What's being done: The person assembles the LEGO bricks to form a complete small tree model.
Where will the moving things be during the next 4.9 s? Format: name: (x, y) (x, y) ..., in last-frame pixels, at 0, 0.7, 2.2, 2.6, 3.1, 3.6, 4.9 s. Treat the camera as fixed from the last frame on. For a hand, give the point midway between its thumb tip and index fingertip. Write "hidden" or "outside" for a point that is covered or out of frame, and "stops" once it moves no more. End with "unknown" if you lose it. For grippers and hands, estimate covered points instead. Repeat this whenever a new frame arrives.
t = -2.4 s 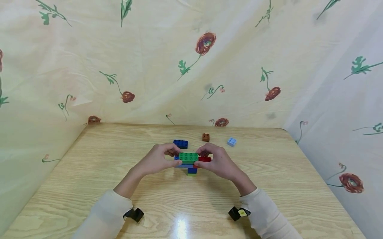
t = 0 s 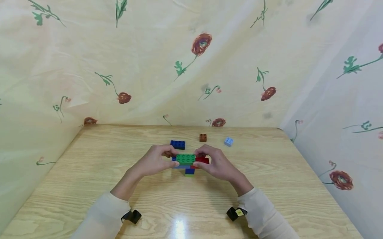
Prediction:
light blue 2x2 LEGO brick: (229, 141) (229, 141) (228, 141) (228, 141) (217, 140) (204, 152) (200, 159)
right hand: (199, 161) (211, 148) (237, 142) (237, 141) (225, 141) (212, 153) (208, 160)

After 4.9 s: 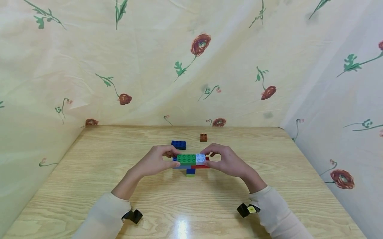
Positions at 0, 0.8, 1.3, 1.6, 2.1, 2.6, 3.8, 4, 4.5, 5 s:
left hand: (187, 160) (187, 160) (187, 160) (187, 160) (184, 149) (180, 142) (181, 144) (181, 145) (180, 144) (181, 138)

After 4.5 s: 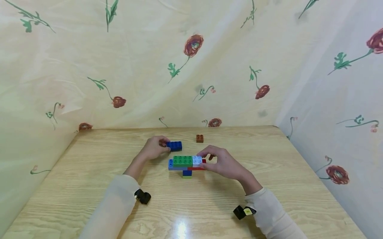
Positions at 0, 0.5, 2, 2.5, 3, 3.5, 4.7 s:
dark blue 2x4 LEGO brick: (174, 146) (174, 139) (187, 155) stops
left hand: (176, 145) (176, 140) (187, 156) stops

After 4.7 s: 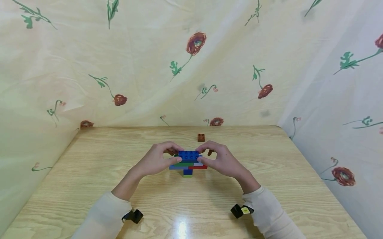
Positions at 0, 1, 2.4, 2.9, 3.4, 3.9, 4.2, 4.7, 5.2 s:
right hand: (203, 155) (203, 156) (203, 157) (204, 153) (210, 139) (212, 135) (212, 134) (212, 136) (210, 137)

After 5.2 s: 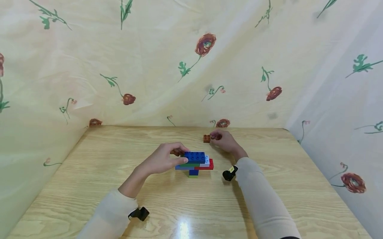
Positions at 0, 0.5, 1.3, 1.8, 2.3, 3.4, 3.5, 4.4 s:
brown 2x2 LEGO brick: (207, 138) (208, 139) (209, 134) (204, 139) (199, 147) (196, 153) stops
right hand: (217, 139) (217, 139) (219, 135) (214, 140) (209, 148) (206, 154) stops

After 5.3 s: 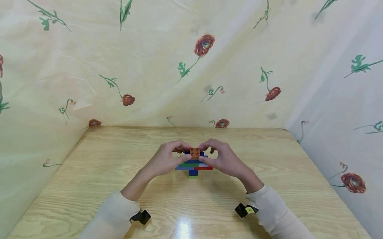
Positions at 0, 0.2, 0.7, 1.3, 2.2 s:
green 2x4 LEGO brick: (190, 165) (190, 163) (192, 156) stops
light blue 2x2 LEGO brick: (204, 165) (204, 162) (202, 157) stops
dark blue 2x4 LEGO brick: (194, 161) (195, 158) (195, 151) stops
brown 2x2 LEGO brick: (195, 153) (195, 150) (195, 143) (195, 142) (194, 147)
multicolored LEGO tree base: (194, 169) (194, 167) (194, 163) stops
left hand: (198, 153) (198, 150) (197, 147) (198, 145) (196, 149)
right hand: (205, 155) (205, 152) (206, 147) (206, 146) (204, 150)

